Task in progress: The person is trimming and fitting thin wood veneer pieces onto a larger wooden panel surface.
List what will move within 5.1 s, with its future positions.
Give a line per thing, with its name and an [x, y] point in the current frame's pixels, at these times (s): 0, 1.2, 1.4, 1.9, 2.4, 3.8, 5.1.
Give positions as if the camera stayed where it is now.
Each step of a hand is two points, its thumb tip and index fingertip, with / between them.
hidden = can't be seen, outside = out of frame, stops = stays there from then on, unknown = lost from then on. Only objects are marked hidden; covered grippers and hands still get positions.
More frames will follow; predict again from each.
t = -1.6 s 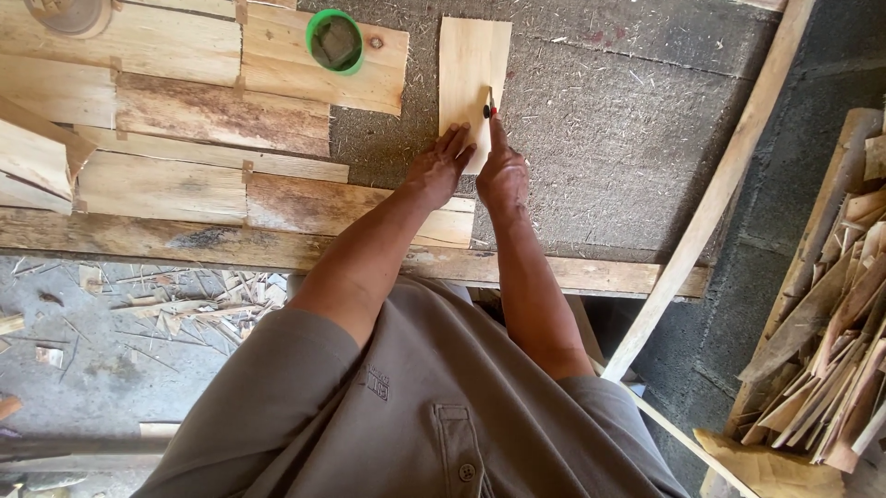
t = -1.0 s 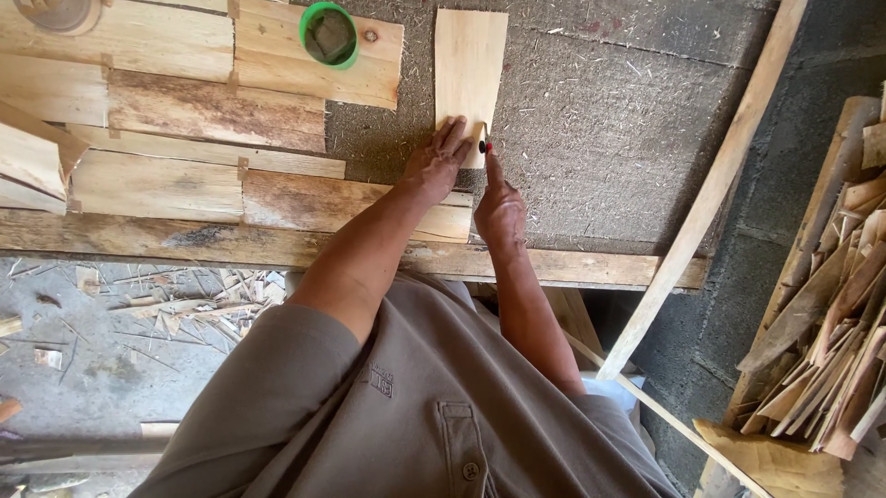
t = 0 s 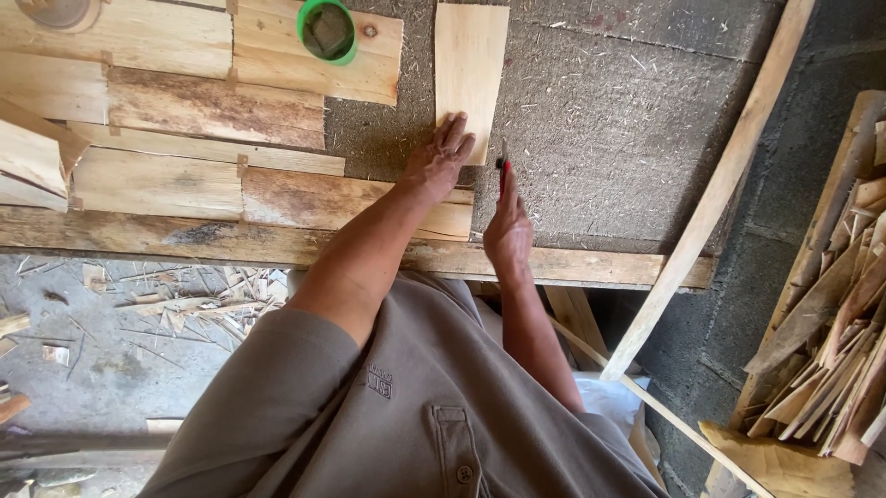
red utility knife: [504, 176] [496, 43] [498, 39] [496, 55] [493, 79] [492, 158] [501, 92]
right hand: [511, 205]/[514, 166] [511, 101]/[503, 37] [513, 92]/[505, 37] [511, 104]/[506, 50] [507, 123]/[501, 75] [505, 200]/[500, 156] [507, 123]/[511, 81]

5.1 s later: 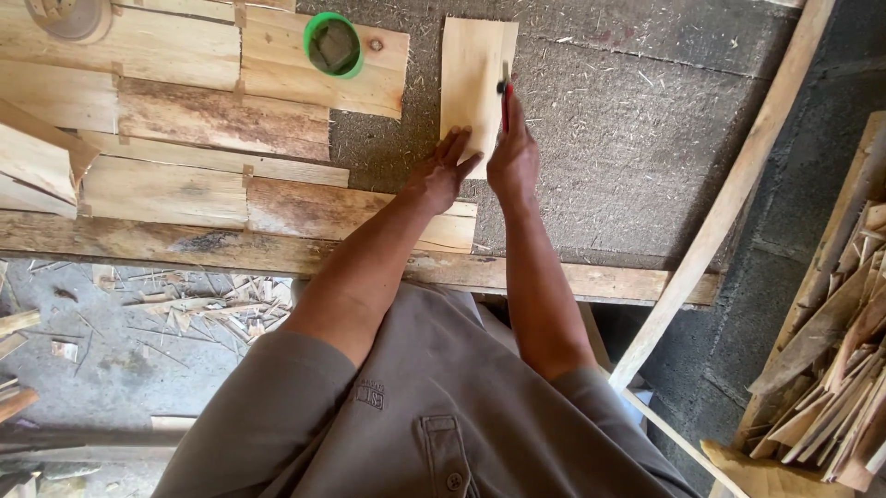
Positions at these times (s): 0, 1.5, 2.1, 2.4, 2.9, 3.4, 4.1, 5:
pale rectangular wood veneer piece: [475, 95] [471, 93] [470, 104] [472, 105] [510, 98] [507, 96] [482, 100] [477, 97]
red utility knife: [507, 102] [493, 178] [538, 139] [538, 122] [621, 166] [561, 150] [493, 154] [537, 130]
long tapered veneer strip: hidden [503, 88] [503, 88] [503, 90] [595, 112] stops
left hand: [445, 169]/[483, 153] [435, 170]/[484, 154] [438, 157]/[454, 143] [432, 166]/[433, 162] [430, 164]/[435, 168] [468, 162]/[474, 157] [462, 142]/[461, 157] [452, 152]/[448, 143]
right hand: [512, 133]/[517, 92] [504, 219]/[502, 176] [507, 164]/[506, 161] [497, 150]/[505, 147] [577, 164]/[581, 162] [509, 170]/[539, 159] [461, 177]/[464, 169] [530, 152]/[521, 135]

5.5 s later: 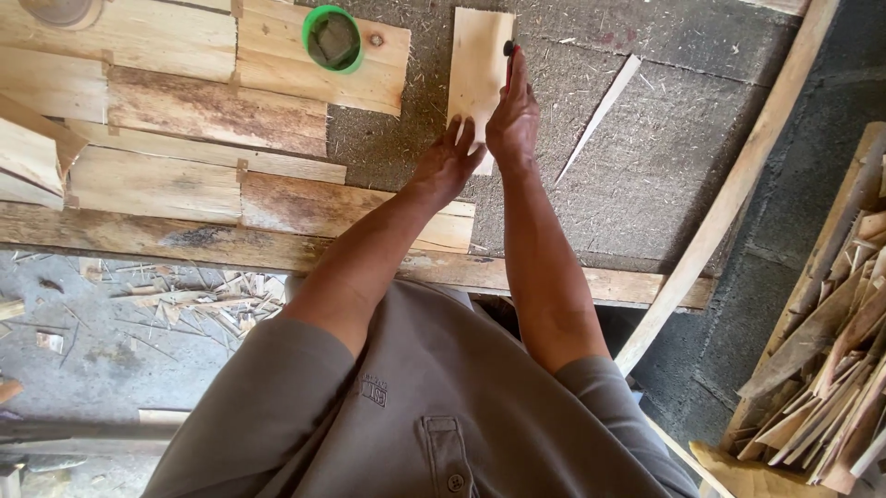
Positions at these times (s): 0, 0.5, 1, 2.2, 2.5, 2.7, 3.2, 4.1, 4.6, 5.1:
red utility knife: [512, 64] [516, 55] [515, 53] [506, 88] [504, 100] [503, 113] [501, 145] [517, 63] [513, 61] [515, 54]
right hand: [515, 97]/[524, 48] [522, 101]/[526, 42] [526, 100]/[525, 40] [499, 135]/[516, 80] [513, 144]/[512, 94] [510, 153]/[513, 103] [507, 175]/[507, 136] [518, 92]/[527, 50] [520, 92]/[527, 43] [533, 96]/[528, 40]

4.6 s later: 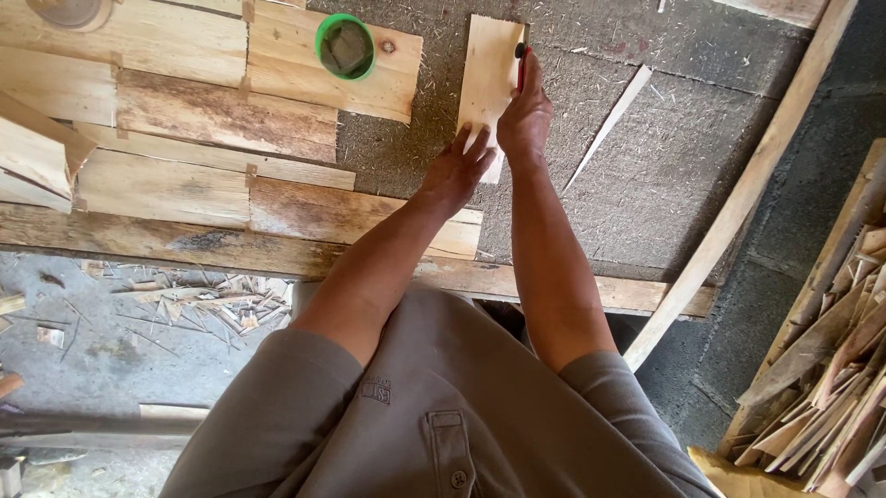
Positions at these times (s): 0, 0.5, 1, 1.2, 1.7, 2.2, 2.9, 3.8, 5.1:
red utility knife: [523, 66] [525, 59] [522, 97] [521, 120] [539, 136] [525, 103] [551, 81] [520, 90] [520, 95]
short pointed veneer sliver: hidden hidden hidden [505, 78] [505, 78] [505, 78] [520, 106] [576, 116] [576, 116]
left hand: [458, 170]/[493, 148] [462, 170]/[494, 147] [463, 169]/[494, 149] [462, 171]/[492, 149] [448, 166]/[494, 146] [455, 168]/[493, 146] [455, 167]/[495, 147] [465, 139]/[497, 118] [464, 138]/[501, 115]
right hand: [529, 97]/[538, 49] [542, 102]/[538, 45] [534, 118]/[528, 85] [531, 139]/[527, 108] [545, 160]/[554, 122] [536, 124]/[543, 84] [536, 106]/[535, 96] [527, 118]/[535, 78] [522, 119]/[527, 81]

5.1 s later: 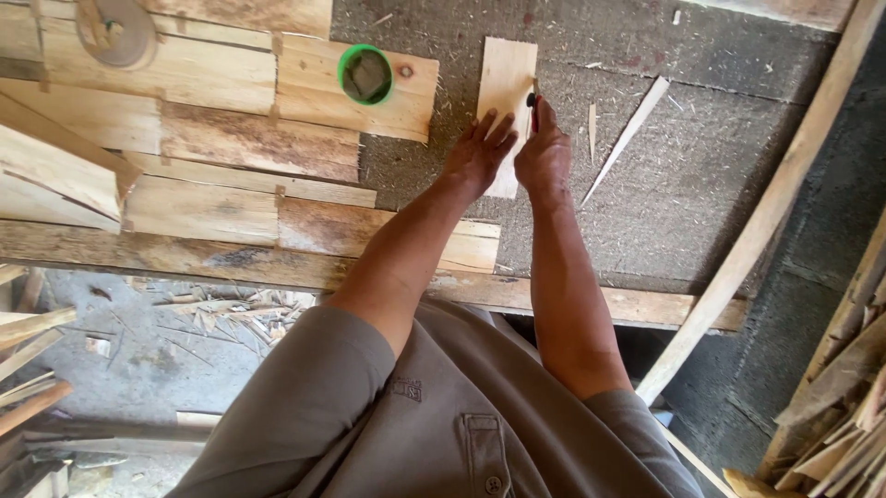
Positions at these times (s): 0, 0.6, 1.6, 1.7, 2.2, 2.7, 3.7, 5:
red utility knife: [536, 111] [534, 113] [531, 133] [529, 144] [524, 163] [517, 184] [520, 218] [528, 131]
left hand: [480, 154]/[517, 130] [479, 153]/[518, 129] [474, 153]/[516, 131] [475, 155]/[516, 132] [475, 150]/[519, 126] [488, 155]/[514, 125] [478, 152]/[515, 116] [487, 178]/[511, 129]
right hand: [538, 135]/[542, 97] [538, 134]/[546, 102] [537, 154]/[537, 128] [537, 161]/[536, 136] [531, 182]/[533, 150] [524, 203]/[523, 168] [525, 233]/[523, 205] [536, 152]/[536, 121]

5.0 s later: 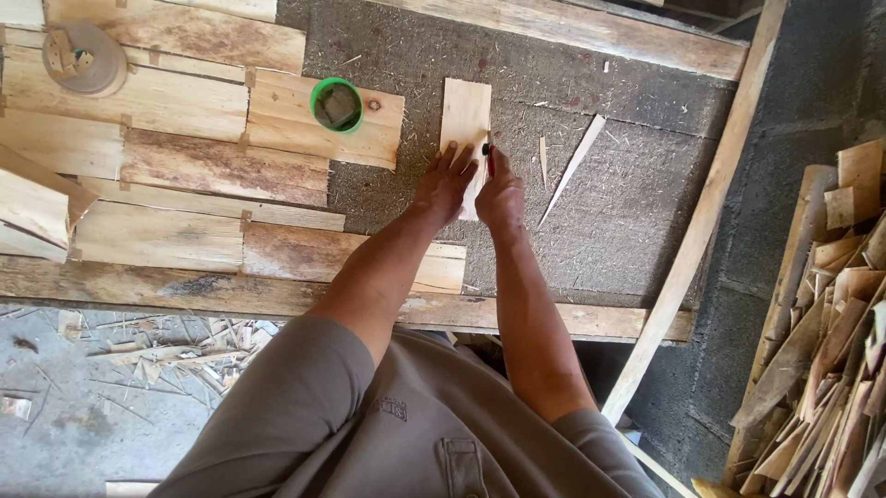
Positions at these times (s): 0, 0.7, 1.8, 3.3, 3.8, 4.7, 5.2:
red utility knife: [490, 160] [486, 237] [557, 185] [591, 186] stops
long tapered veneer strip: [573, 166] [573, 166] [573, 166] [573, 166] [580, 163] [385, 252] [246, 315]
short pointed veneer sliver: [543, 160] [543, 160] [543, 160] [535, 142] [562, 159] hidden hidden
thin veneer sliver: hidden [487, 159] [524, 150] [531, 131] [562, 145] hidden hidden
left hand: [456, 204]/[475, 159] [455, 193]/[478, 151] [455, 196]/[477, 157] [388, 276]/[381, 249] [388, 281]/[380, 254] [378, 288]/[369, 269] [295, 298]/[291, 296]
right hand: [498, 179]/[497, 152] [494, 252]/[493, 228] [543, 209]/[566, 151] [545, 165]/[556, 155] [558, 177]/[589, 160] [491, 194]/[487, 191] [318, 319]/[302, 307]

